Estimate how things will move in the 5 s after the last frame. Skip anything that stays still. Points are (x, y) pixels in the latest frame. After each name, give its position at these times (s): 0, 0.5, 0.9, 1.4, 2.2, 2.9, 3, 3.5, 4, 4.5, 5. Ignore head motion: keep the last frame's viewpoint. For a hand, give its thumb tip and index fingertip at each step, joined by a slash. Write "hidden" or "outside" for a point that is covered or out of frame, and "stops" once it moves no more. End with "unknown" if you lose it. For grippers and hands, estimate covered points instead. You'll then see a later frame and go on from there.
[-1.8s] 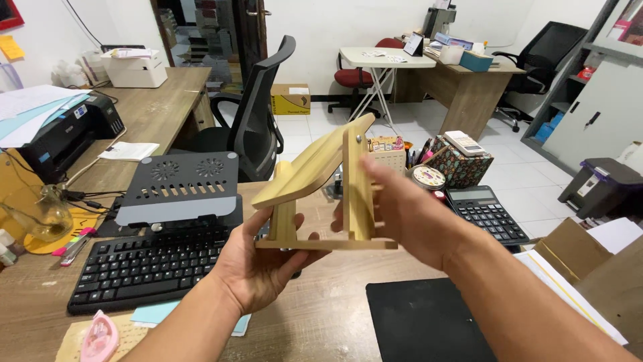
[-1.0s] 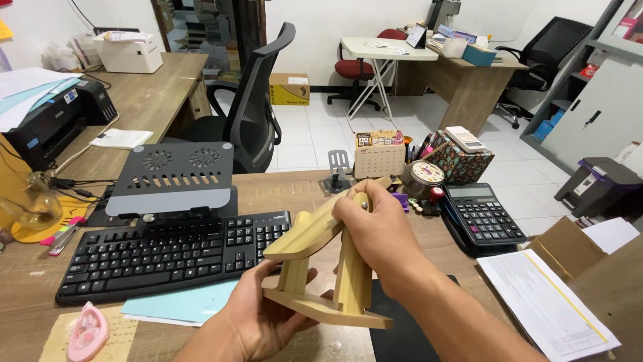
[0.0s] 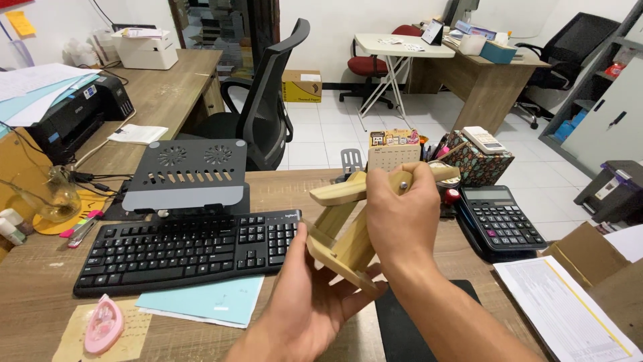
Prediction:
wooden stand: (357, 216) (354, 215) (326, 209) (309, 241) (279, 261) (326, 233) (331, 222) (337, 166) (318, 158) (308, 161) (308, 164)
left hand: (299, 222)/(348, 227) (313, 230)/(363, 231) (251, 218)/(307, 233) (257, 264)/(291, 264) (227, 279)/(260, 274) (275, 236)/(292, 246) (285, 232)/(298, 243) (297, 180)/(299, 184) (286, 176)/(288, 183) (277, 177)/(281, 178) (277, 181)/(281, 186)
right hand: (376, 174)/(386, 180) (369, 180)/(379, 180) (350, 231)/(345, 183) (342, 221)/(369, 169) (307, 253)/(314, 242) (360, 239)/(360, 225) (365, 226)/(364, 213) (365, 167)/(368, 159) (344, 155)/(346, 150) (330, 154)/(331, 153) (329, 156)/(336, 155)

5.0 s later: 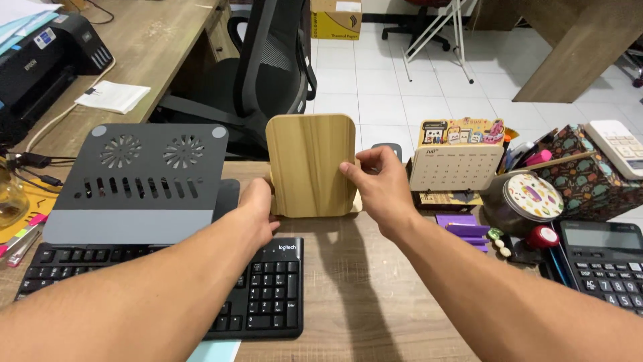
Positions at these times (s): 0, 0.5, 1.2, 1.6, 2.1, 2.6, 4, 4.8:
left hand: (266, 187)/(273, 188) (273, 169)/(275, 177) (275, 148)/(281, 171) (276, 147)/(283, 161) (279, 149)/(292, 167) (278, 154)/(277, 150) (183, 300)/(200, 289) outside
right hand: (344, 164)/(357, 158) (355, 155)/(361, 152) (354, 154)/(358, 151) (362, 154)/(361, 155) (364, 154)/(362, 154) (371, 180)/(359, 159) (267, 271)/(264, 265) outside

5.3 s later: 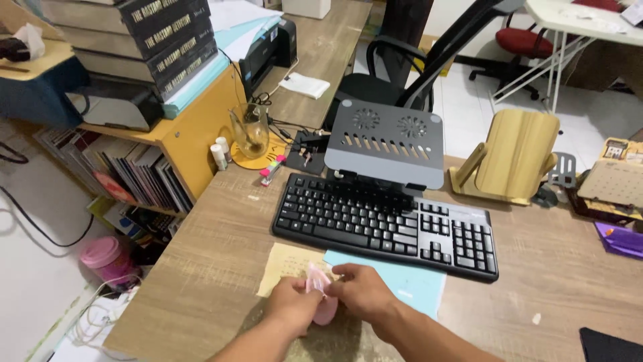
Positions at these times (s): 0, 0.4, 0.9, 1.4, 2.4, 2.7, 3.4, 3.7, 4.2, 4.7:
pink correction tape dispenser: (321, 294) (347, 307) (410, 305) (419, 306) (343, 279) (350, 278) (477, 315) outside outside outside
left hand: (321, 294)/(304, 281) (328, 279)/(337, 286) (372, 285)/(373, 287) (386, 280)/(389, 280) (323, 246)/(336, 247) (332, 242)/(342, 242) (464, 278)/(464, 280) (533, 333)/(525, 325) outside (486, 299)/(478, 297)
right hand: (328, 285)/(334, 275) (340, 295)/(334, 290) (410, 291)/(398, 298) (421, 290)/(403, 305) (375, 258)/(363, 253) (393, 255)/(376, 248) (486, 315)/(485, 298) outside/(558, 349) outside (581, 333)/(581, 323)

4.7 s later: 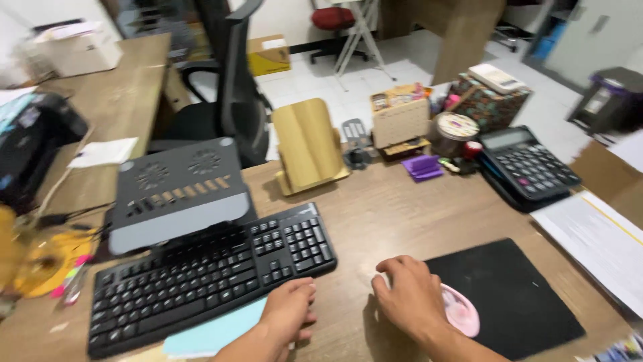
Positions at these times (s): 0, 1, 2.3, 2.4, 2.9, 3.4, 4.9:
light blue and white paper sheets: (221, 330) (230, 320) (198, 336) (184, 354) (172, 357) (163, 346) outside
left hand: (313, 288)/(316, 285) (169, 334)/(171, 339) (159, 354)/(167, 329) (155, 340)/(153, 324) (149, 349)/(153, 328) (145, 340)/(141, 315) outside
right hand: (378, 279)/(383, 266) (278, 297)/(286, 305) (273, 347)/(275, 334) (260, 351)/(262, 329) (252, 345)/(256, 324) (258, 346)/(260, 325) outside

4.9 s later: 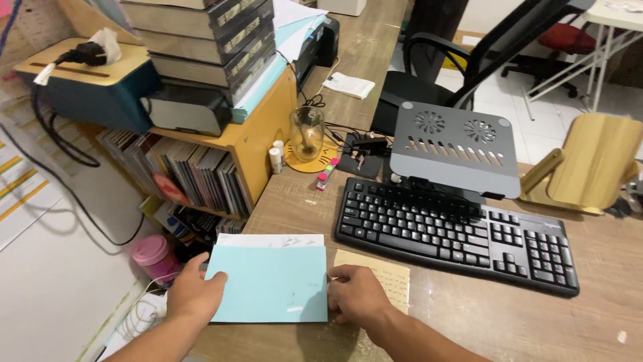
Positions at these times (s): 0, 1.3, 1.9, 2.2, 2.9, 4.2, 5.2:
light blue and white paper sheets: (269, 280) (270, 264) stops
black keyboard: (452, 235) (469, 239) (473, 259) (471, 263) (481, 258) (494, 255) (509, 259)
left hand: (223, 276)/(206, 258) (383, 220)/(357, 206) (377, 240)/(351, 224) (369, 245)/(346, 229) (377, 235)/(351, 222) (376, 235)/(352, 221) (375, 232)/(357, 223)
right hand: (333, 288)/(330, 279) (586, 275)/(583, 277) (592, 299)/(587, 300) (591, 302)/(586, 304) (589, 297)/(585, 295) stops

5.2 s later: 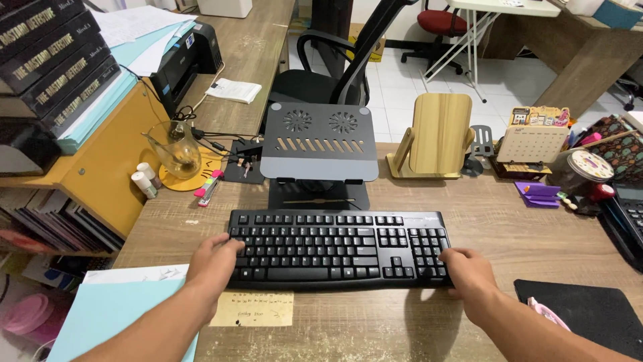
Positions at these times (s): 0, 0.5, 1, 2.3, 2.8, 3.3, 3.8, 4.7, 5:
light blue and white paper sheets: (121, 312) (121, 312) (146, 319) (196, 316) (297, 283) (389, 298) (404, 308) (435, 316) (434, 315)
black keyboard: (339, 249) (320, 246) (252, 259) stops
left hand: (240, 246)/(228, 238) (223, 242)/(213, 234) (100, 306)/(48, 296) (100, 277)/(121, 276) (212, 255)/(223, 248) (311, 275)/(312, 251) (331, 283)/(318, 250) (357, 287)/(340, 249) (354, 287)/(338, 249)
right hand: (443, 255)/(443, 254) (429, 255)/(430, 254) (356, 265)/(360, 254) (253, 282)/(245, 291) (362, 232)/(342, 236) (463, 236)/(436, 240) (498, 238)/(467, 237) (542, 245)/(495, 240) (539, 243)/(495, 240)

